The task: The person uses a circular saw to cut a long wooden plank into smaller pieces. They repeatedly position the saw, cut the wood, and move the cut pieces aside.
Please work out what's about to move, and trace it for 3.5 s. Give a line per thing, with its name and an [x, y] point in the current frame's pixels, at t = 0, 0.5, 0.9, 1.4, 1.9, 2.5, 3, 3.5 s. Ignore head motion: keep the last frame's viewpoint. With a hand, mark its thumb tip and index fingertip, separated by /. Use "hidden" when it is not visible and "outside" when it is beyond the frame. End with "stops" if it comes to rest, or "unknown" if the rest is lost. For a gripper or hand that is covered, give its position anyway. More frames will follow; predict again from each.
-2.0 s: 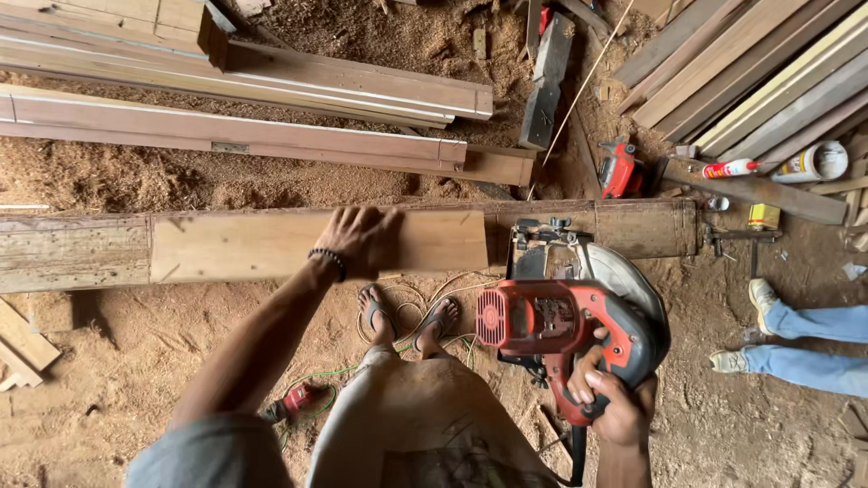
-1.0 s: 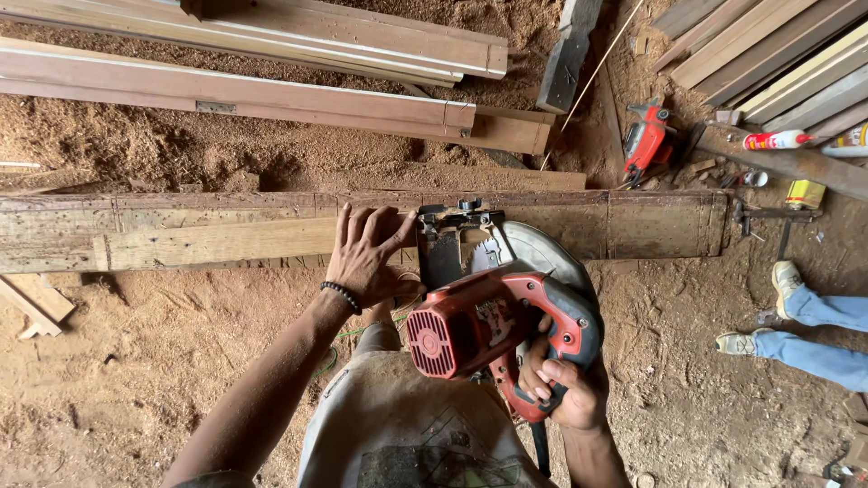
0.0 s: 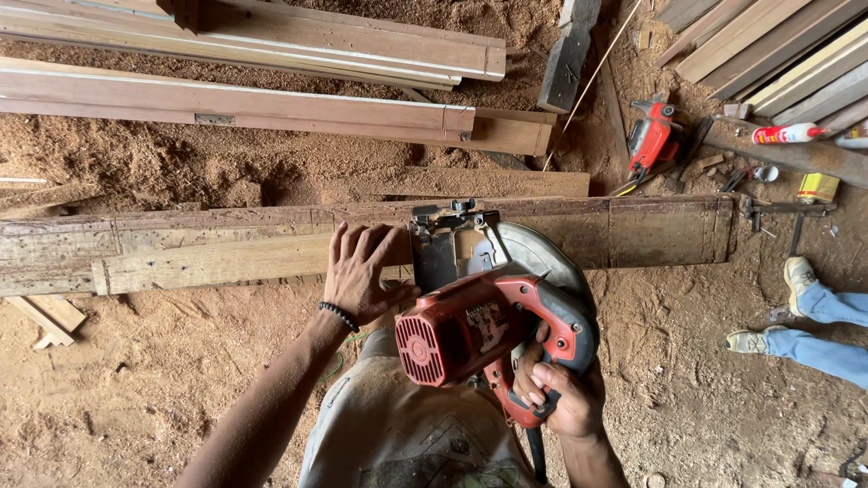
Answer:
red circular saw: [496, 309] [498, 289] [497, 266] [491, 225] [497, 222] [501, 288] [585, 370] [570, 312]
tan wooden plank with pencil marks: [278, 259] [282, 260] [282, 262] [289, 254] [294, 240] [298, 234] [296, 238] [323, 215]
left hand: [420, 297]/[401, 236] [420, 279]/[405, 241] [421, 264]/[407, 246] [408, 226]/[398, 237] [404, 223]/[402, 231] [398, 203]/[392, 228] [353, 279]/[338, 239] [354, 270]/[356, 187]
right hand: [543, 376]/[537, 348] [542, 352]/[536, 326] [546, 324]/[537, 291] [533, 256]/[537, 275] [534, 250]/[541, 267] [541, 325]/[549, 345] [589, 427]/[588, 435] [561, 331]/[567, 328]

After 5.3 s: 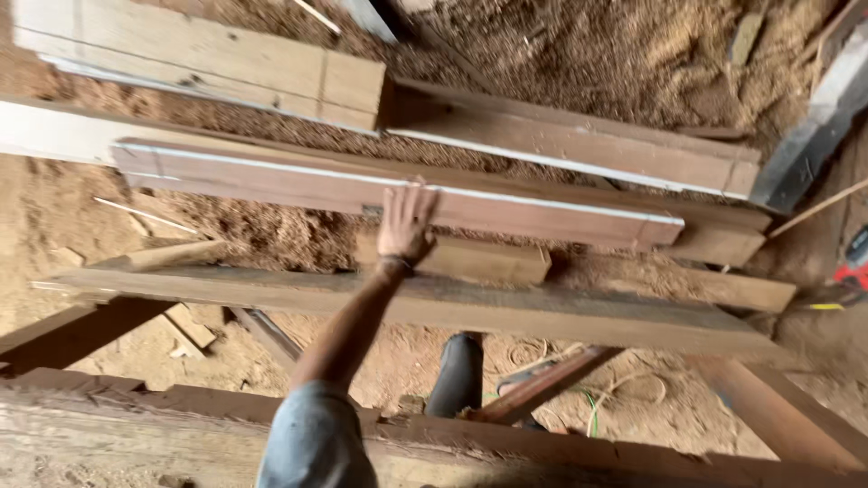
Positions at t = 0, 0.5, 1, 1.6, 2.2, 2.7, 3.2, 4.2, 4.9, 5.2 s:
pale wooden plank with a dark knot: [198, 57] [218, 65] [385, 320] outside [512, 472] outside outside outside outside outside
left hand: [430, 241]/[438, 196] [356, 115]/[389, 92] [530, 391]/[587, 308] outside outside/[616, 485] outside outside outside outside outside

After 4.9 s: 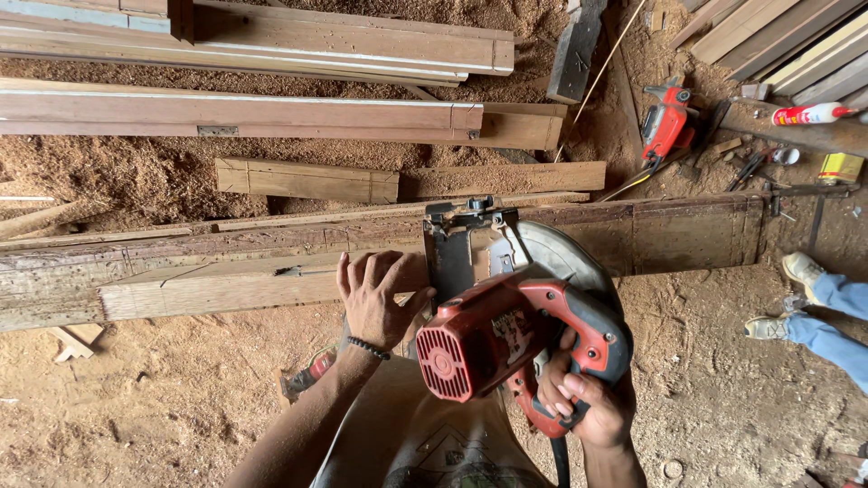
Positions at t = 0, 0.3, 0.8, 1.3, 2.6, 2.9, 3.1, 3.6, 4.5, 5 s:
red circular saw: [522, 314] [518, 274] [518, 254] [521, 251] [570, 422] [558, 434] [524, 395] [519, 382] [518, 374] [521, 357]
pale wooden plank with a dark knot: [296, 282] [295, 282] [296, 274] [301, 269] [305, 283] [300, 261] [294, 264] stops
left hand: [435, 296]/[417, 263] [420, 262]/[409, 264] [423, 254]/[411, 256] [396, 287]/[382, 246] [389, 321]/[410, 268] [375, 277]/[386, 237] [408, 318]/[407, 249] [434, 342]/[434, 267] [437, 335]/[433, 266] [436, 318]/[421, 259]
right hand: [571, 387]/[562, 355] [566, 335]/[554, 327] [559, 299]/[565, 309] [562, 294]/[572, 307] outside/[599, 461] outside/[591, 479] [562, 486]/[559, 439] [564, 462]/[554, 427] [562, 453]/[555, 422] [564, 429]/[557, 401]

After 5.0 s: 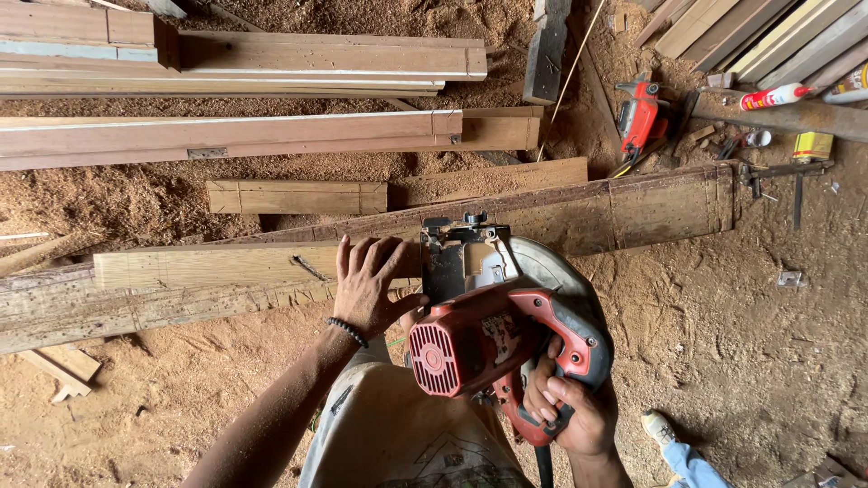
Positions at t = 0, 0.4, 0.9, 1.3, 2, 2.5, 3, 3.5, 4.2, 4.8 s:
red circular saw: [510, 325] [510, 310] [509, 280] [507, 240] [506, 237] [511, 242] [569, 333] [591, 341] [477, 341] [465, 344]
pale wooden plank with a dark knot: [287, 264] [290, 264] [287, 265] [289, 262] [285, 265] [298, 250] [253, 243] [199, 245] [248, 279] [251, 281]
left hand: [429, 304]/[409, 247] [430, 292]/[411, 252] [426, 264]/[416, 257] [408, 244]/[407, 249] [279, 239]/[224, 268] [270, 233]/[265, 252] [208, 251]/[167, 303] [291, 239]/[265, 244] [406, 334]/[389, 252] [396, 326]/[384, 258]
right hand: [556, 389]/[549, 364] [556, 373]/[548, 348] [555, 336]/[551, 342] [552, 275]/[557, 297] [546, 271]/[553, 289] [551, 284]/[557, 299] [618, 417]/[613, 374] [630, 431]/[633, 387] [527, 415]/[517, 381] [512, 416]/[505, 382]

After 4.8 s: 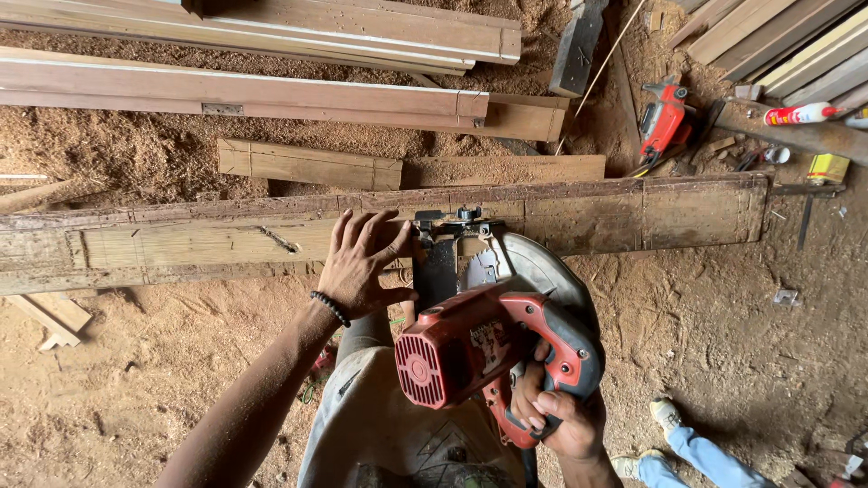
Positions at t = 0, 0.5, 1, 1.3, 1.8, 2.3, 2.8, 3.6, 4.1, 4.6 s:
red circular saw: [499, 328] [501, 325] [501, 317] [503, 316] [504, 302] [507, 281] [506, 216] [507, 219] [521, 324] [574, 332]
pale wooden plank with a dark knot: [274, 243] [273, 243] [274, 241] [273, 240] [275, 240] [275, 238] [274, 244] [278, 240] [275, 216] [303, 243]
left hand: [419, 304]/[413, 233] [418, 302]/[415, 230] [421, 298]/[412, 226] [423, 293]/[406, 225] [423, 278]/[408, 227] [421, 253]/[409, 231] [415, 219]/[398, 235] [384, 264]/[369, 211] [379, 222]/[370, 175] [372, 293]/[399, 211]
right hand: [545, 404]/[538, 370] [544, 401]/[542, 375] [546, 393]/[541, 367] [546, 388]/[546, 366] [548, 375]/[547, 352] [553, 353]/[546, 326] [558, 277]/[558, 295] [548, 268]/[552, 279] [566, 407]/[562, 365] [602, 424]/[607, 379]

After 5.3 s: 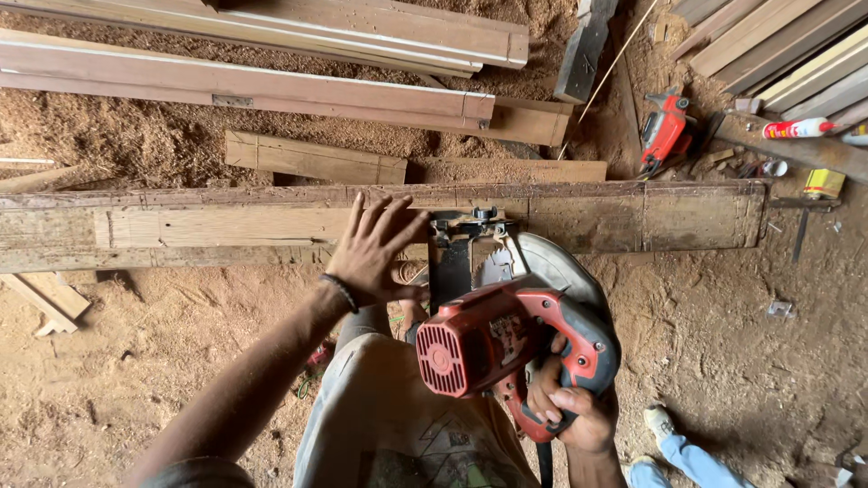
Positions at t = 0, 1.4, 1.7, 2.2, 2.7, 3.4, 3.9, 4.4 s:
red circular saw: [518, 323] [522, 296] [524, 280] [526, 252] [522, 188] [524, 198] [521, 253] [600, 288]
pale wooden plank with a dark knot: [287, 226] [293, 225] [294, 227] [295, 225] [292, 226] [293, 229] [291, 224] [299, 193]
left hand: [426, 297]/[426, 215] [440, 280]/[424, 216] [438, 264]/[422, 217] [438, 241]/[424, 224] [432, 205]/[411, 223] [421, 209]/[413, 216] [424, 184]/[406, 209] [409, 208]/[408, 161]
right hand: [562, 400]/[556, 366] [567, 364]/[567, 340] [570, 345]/[568, 322] [579, 315]/[569, 287] [577, 240]/[572, 240] [570, 240]/[580, 255] [572, 312]/[569, 315] [574, 346]/[579, 322]

